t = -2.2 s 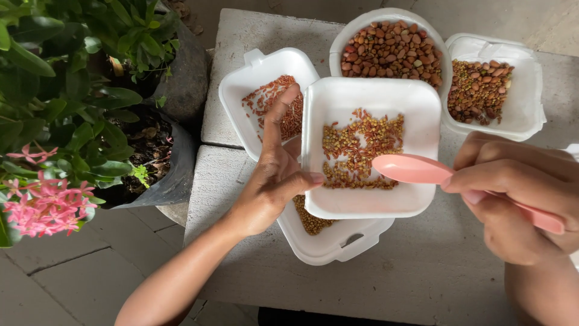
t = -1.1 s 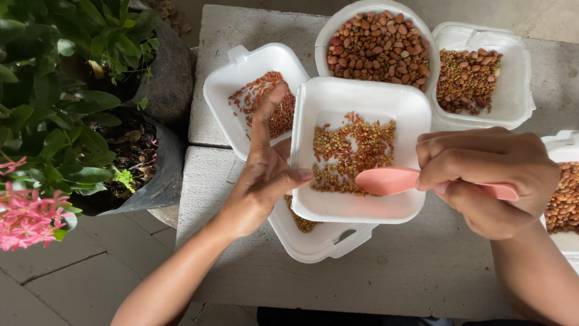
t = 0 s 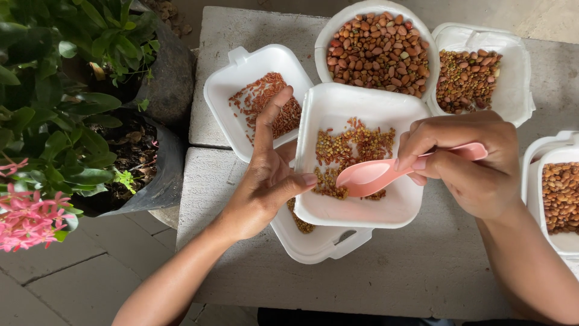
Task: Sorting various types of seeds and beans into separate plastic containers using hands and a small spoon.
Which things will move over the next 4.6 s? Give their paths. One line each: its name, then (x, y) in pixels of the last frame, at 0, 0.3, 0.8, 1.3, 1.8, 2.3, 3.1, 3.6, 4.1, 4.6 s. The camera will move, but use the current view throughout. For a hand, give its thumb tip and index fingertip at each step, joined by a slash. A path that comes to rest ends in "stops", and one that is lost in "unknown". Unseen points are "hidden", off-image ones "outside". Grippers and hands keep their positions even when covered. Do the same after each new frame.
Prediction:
pink plastic spoon: (396, 170) (391, 169) (397, 160) (398, 216) (400, 169) (384, 188) (371, 189) (361, 196) (367, 192) (371, 192)
white foam tray of mixed small seeds: (362, 156) (362, 156) (360, 155) (346, 136) (351, 142) (356, 146) (358, 151) (360, 153) stops
left hand: (315, 178)/(285, 92) (316, 178)/(288, 93) (316, 174)/(284, 90) (299, 165)/(266, 81) (305, 170)/(269, 83) (309, 170)/(274, 87) (311, 170)/(282, 92) (312, 168)/(286, 92) stops
right hand: (413, 157)/(404, 167) (400, 157)/(393, 171) (423, 151)/(408, 154) (427, 235)/(408, 234) (425, 160)/(407, 172) (403, 180)/(395, 196) (395, 181)/(379, 197) (384, 203)/(373, 210) (388, 194)/(378, 204) (395, 193)/(385, 205)

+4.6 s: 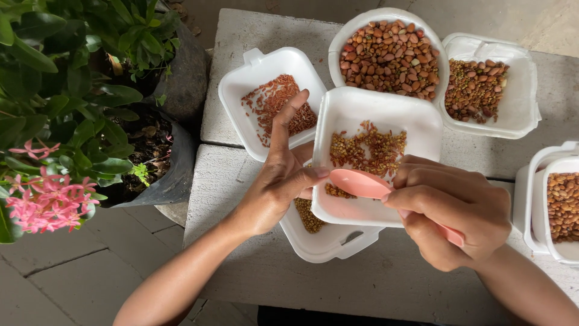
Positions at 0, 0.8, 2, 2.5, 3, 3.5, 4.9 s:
pink plastic spoon: (385, 192) (388, 184) (423, 143) (428, 174) (455, 196) (477, 209) (393, 168)
white foam tray of mixed small seeds: (376, 157) (377, 161) (356, 133) (350, 126) (392, 166) (466, 181) (460, 173)
left hand: (326, 169)/(306, 94) (326, 171)/(310, 96) (303, 148)/(282, 81) (301, 141)/(282, 81) (339, 169)/(341, 127) (422, 204)/(421, 151) (315, 181)/(329, 165)
right hand: (409, 194)/(398, 205) (406, 183)/(400, 202) (457, 131)/(442, 133) (468, 173)/(453, 173) (493, 201)/(475, 197) (518, 213)/(503, 210) (417, 174)/(403, 170)

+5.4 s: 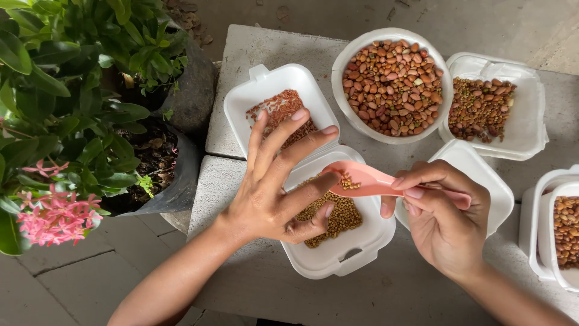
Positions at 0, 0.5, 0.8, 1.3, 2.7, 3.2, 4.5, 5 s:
pink plastic spoon: (389, 185) (390, 187) (388, 189) (386, 192) (382, 197) (382, 197) (382, 199) (376, 185)
left hand: (328, 201)/(332, 181) (331, 204)/(334, 177) (336, 215)/(332, 188) (338, 217)/(343, 178) (341, 221)/(350, 189) (342, 220)/(335, 192) (338, 220)/(331, 193) (336, 208)/(324, 193)
right hand: (413, 191)/(398, 187) (415, 192)/(400, 190) (412, 195)/(397, 191) (411, 196)/(396, 193) (405, 199)/(390, 199) (405, 201)/(390, 199) (404, 200)/(389, 199) (400, 187)/(386, 187)

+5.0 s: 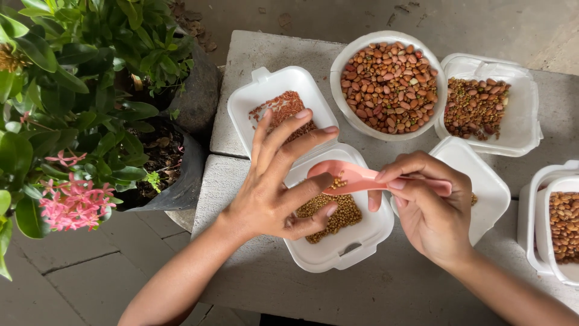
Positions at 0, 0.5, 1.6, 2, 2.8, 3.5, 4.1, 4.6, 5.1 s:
pink plastic spoon: (374, 179) (354, 134) (346, 120) (346, 118) (344, 120) (360, 161) (514, 207) outside outside
white foam tray of mixed small seeds: (453, 189) (453, 189) (453, 189) (453, 189) (453, 189) (453, 189) (453, 189) (453, 189) (470, 212)
left hand: (335, 200)/(323, 187) (316, 155)/(310, 140) (312, 137)/(304, 124) (309, 137)/(303, 125) (311, 142)/(302, 128) (290, 144)/(274, 136) (367, 177)/(368, 179) (422, 177)/(410, 173) (433, 189)/(428, 190)
right hand: (396, 180)/(382, 181) (376, 140)/(367, 136) (365, 125)/(356, 121) (365, 123)/(359, 120) (363, 126)/(356, 122) (378, 172)/(363, 168) (563, 252)/(521, 221) outside outside

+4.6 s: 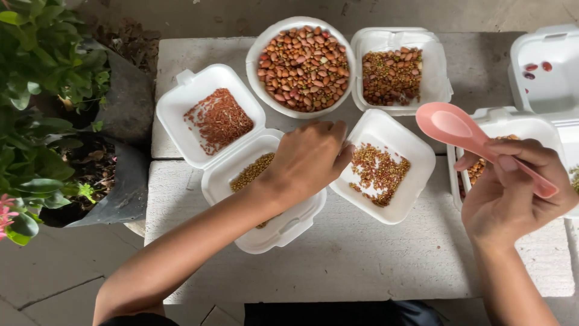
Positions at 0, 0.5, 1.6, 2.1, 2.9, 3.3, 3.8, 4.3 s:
pink plastic spoon: (481, 145) (493, 151) (355, 129) (400, 158) (363, 152) (375, 149) (382, 152) (375, 162)
white foam tray of mixed small seeds: (382, 167) (387, 170) (318, 147) (315, 148) (317, 154) (318, 154) (313, 154) (311, 154)
left hand: (348, 146)/(338, 145) (349, 154)/(345, 156) (277, 163)/(268, 161) (277, 146)/(292, 126) (272, 142)/(292, 123) (273, 144)/(290, 126) (272, 142)/(288, 125) (271, 142)/(285, 122)
right hand: (504, 158)/(494, 154) (522, 170)/(510, 163) (370, 150)/(368, 132) (409, 156)/(404, 142) (372, 145)/(366, 150) (384, 138)/(380, 143) (392, 138)/(389, 150) (380, 155)/(381, 164)

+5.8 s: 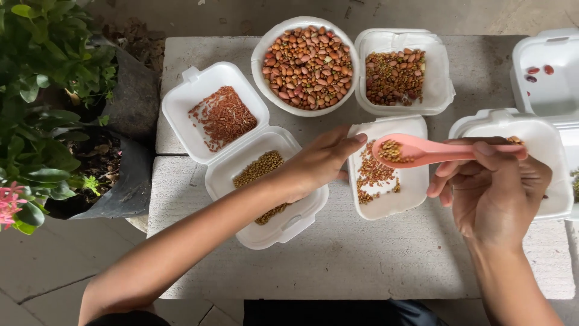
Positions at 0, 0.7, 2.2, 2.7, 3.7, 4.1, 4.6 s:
pink plastic spoon: (439, 151) (366, 148) (318, 141) (291, 114) (292, 106) stops
left hand: (362, 136)/(371, 138) (277, 123)/(289, 90) (272, 165)/(270, 146) (247, 136)/(244, 123) (252, 125)/(242, 107) (252, 126)/(242, 112) (250, 124)/(242, 114)
right hand: (472, 150)/(451, 168) (398, 142)/(374, 139) (341, 134)/(325, 130) (312, 106)/(299, 108) (313, 95)/(305, 107) (309, 97)/(297, 106) (310, 97)/(297, 101)

